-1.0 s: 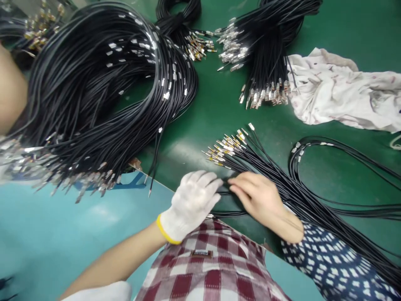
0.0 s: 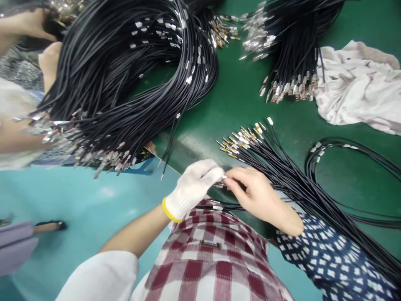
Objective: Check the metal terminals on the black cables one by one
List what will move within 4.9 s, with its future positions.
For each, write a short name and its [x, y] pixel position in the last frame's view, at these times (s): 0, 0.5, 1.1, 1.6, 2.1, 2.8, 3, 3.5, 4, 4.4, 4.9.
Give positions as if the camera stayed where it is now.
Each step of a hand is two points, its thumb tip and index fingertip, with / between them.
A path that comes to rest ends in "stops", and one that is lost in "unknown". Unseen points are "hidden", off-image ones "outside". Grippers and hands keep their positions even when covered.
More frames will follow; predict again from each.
black cable with metal terminal: hidden hidden hidden hidden hidden hidden hidden [241, 176] [227, 172] stops
left hand: [218, 169]/[214, 182] [222, 167]/[214, 181] [227, 169]/[216, 182] [227, 166]/[216, 183] [230, 165]/[219, 183] [226, 168]/[219, 182] [227, 177]/[229, 177] [221, 167]/[220, 179] [220, 167]/[220, 177] [219, 168]/[219, 178] [219, 167]/[215, 178]
right hand: [227, 179]/[227, 186] [225, 174]/[227, 187] [223, 174]/[227, 189] [227, 175]/[225, 187] [229, 174]/[229, 187] [227, 182]/[224, 189] [238, 178]/[239, 173] [251, 179]/[253, 178] [229, 173]/[230, 179] [225, 174]/[228, 182] [223, 171]/[227, 182]

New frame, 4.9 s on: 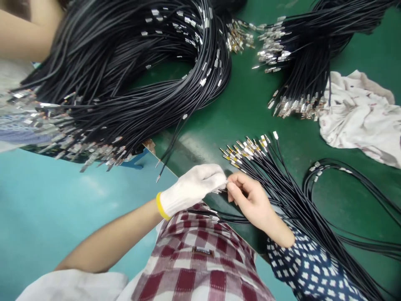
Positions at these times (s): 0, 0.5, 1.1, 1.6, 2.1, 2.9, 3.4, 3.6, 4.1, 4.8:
black cable with metal terminal: [227, 183] [220, 179] [220, 181] [220, 181] [222, 177] [216, 196] hidden hidden hidden hidden
black cable with metal terminal: hidden hidden hidden hidden hidden hidden hidden [241, 186] [222, 195] [222, 192]
left hand: [223, 178]/[217, 189] [232, 127]/[254, 156] [232, 132]/[260, 158] [235, 133]/[260, 157] [231, 132]/[258, 150] [215, 136]/[232, 147] [227, 190]/[227, 193] [211, 172]/[217, 178] [207, 175]/[214, 180] [219, 186]/[218, 196]
right hand: [227, 183]/[228, 194] [221, 181]/[221, 195] [219, 181]/[220, 194] [219, 181]/[220, 193] [221, 177]/[219, 188] [223, 198]/[219, 186] [255, 176]/[255, 176] [241, 189]/[242, 185] [229, 197]/[228, 196] [223, 195]/[222, 200]

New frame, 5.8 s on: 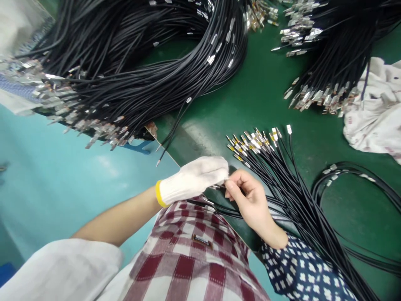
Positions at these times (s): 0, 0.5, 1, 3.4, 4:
black cable with metal terminal: hidden hidden hidden [229, 189] [238, 176]
left hand: [229, 171]/[218, 182] [234, 165]/[224, 175] [262, 123]/[281, 159] [201, 112]/[211, 127] [207, 120]/[214, 130]
right hand: [225, 180]/[229, 191] [227, 177]/[232, 189] [220, 174]/[227, 186] [220, 238]/[208, 224] [238, 178]/[238, 184]

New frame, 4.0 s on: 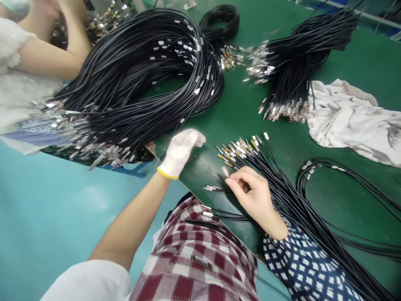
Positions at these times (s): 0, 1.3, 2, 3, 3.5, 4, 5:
black cable with metal terminal: [227, 175] [235, 174] [232, 174] [232, 173] [234, 169] [233, 169] [227, 176]
left hand: [197, 133]/[204, 141] [227, 166]/[229, 175] [226, 168]/[225, 178] [226, 168]/[224, 179] [226, 162]/[229, 168] [227, 172]/[234, 166] [219, 168]/[227, 166]
right hand: [229, 178]/[229, 184] [240, 178]/[239, 175] [236, 173]/[233, 180] [235, 173]/[233, 179] [236, 173]/[236, 181] [233, 172]/[233, 180] [228, 181]/[225, 186]

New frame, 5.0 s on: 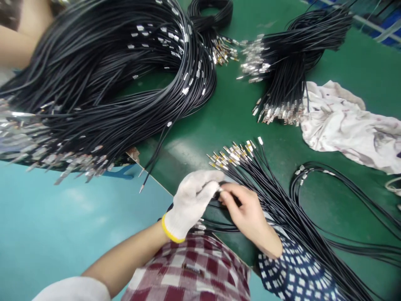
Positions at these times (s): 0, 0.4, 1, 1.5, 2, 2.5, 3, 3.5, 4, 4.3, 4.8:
black cable with metal terminal: hidden [231, 177] [214, 185] [213, 181] [212, 181] [213, 181] [214, 184] [214, 188] [215, 183] [215, 183] [212, 180]
left hand: [212, 179]/[220, 175] [210, 193]/[215, 193] [203, 174]/[208, 182] [204, 172]/[208, 181] [203, 172]/[206, 181] [203, 172]/[206, 181] [207, 185]/[211, 179] [207, 184]/[209, 189] [200, 174]/[205, 180] [205, 175]/[209, 185] [206, 174]/[207, 185]
right hand: [222, 194]/[218, 198] [235, 177]/[236, 179] [219, 188]/[218, 186] [215, 182]/[214, 186] [215, 181]/[215, 189] [218, 181]/[217, 189] [218, 185]/[214, 189] [217, 190]/[214, 193] [221, 183]/[217, 187] [219, 182]/[217, 190] [215, 180]/[214, 190]

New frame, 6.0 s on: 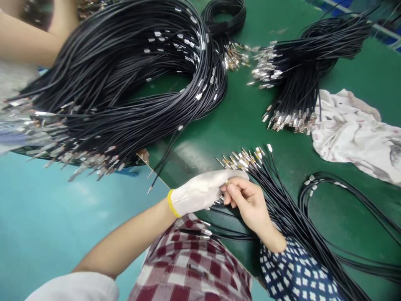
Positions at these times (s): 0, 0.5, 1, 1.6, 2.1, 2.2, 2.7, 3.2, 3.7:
left hand: [236, 186]/[249, 180] [240, 186]/[253, 181] [234, 174]/[245, 182] [236, 176]/[248, 182] [234, 175]/[249, 177] [233, 176]/[248, 178] [228, 159]/[237, 156] [238, 134]/[261, 162] [240, 136]/[263, 154]
right hand: [226, 183]/[224, 194] [227, 182]/[225, 194] [226, 181]/[225, 194] [227, 181]/[223, 192] [227, 182]/[223, 194] [227, 182]/[223, 193] [221, 186]/[216, 194] [218, 183]/[217, 193] [218, 182]/[217, 193]

